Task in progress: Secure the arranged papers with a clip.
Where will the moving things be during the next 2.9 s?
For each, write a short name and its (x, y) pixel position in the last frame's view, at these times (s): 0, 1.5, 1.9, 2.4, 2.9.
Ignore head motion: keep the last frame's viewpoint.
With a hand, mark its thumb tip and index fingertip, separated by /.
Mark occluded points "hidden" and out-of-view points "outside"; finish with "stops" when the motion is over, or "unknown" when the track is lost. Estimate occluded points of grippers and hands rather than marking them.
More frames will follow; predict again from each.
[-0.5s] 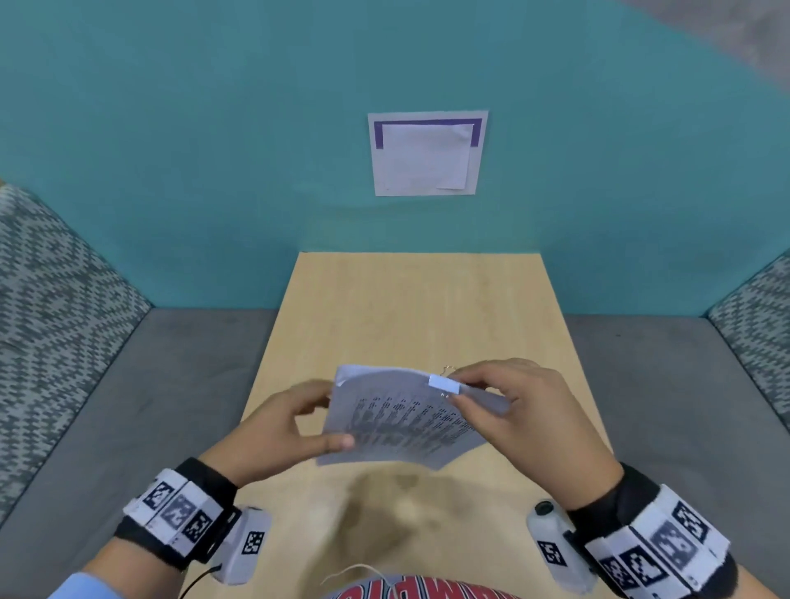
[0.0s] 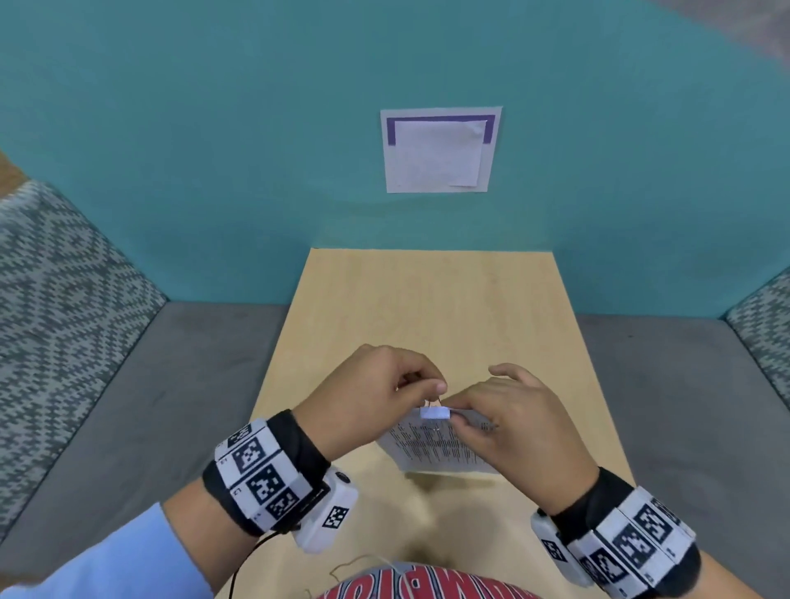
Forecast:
stack of printed white papers: (434, 445) (404, 420) (430, 418) (420, 418) (413, 432)
light blue binder clip: (434, 411) (422, 358) (444, 311) (420, 342) (416, 360)
left hand: (439, 386)/(443, 394) (360, 339)/(368, 364) (386, 402)/(392, 388) (379, 421)/(374, 406) (381, 430)/(380, 424)
right hand: (457, 417)/(452, 417) (503, 386)/(480, 396) (484, 385)/(473, 376) (464, 424)/(470, 401) (457, 443)/(460, 422)

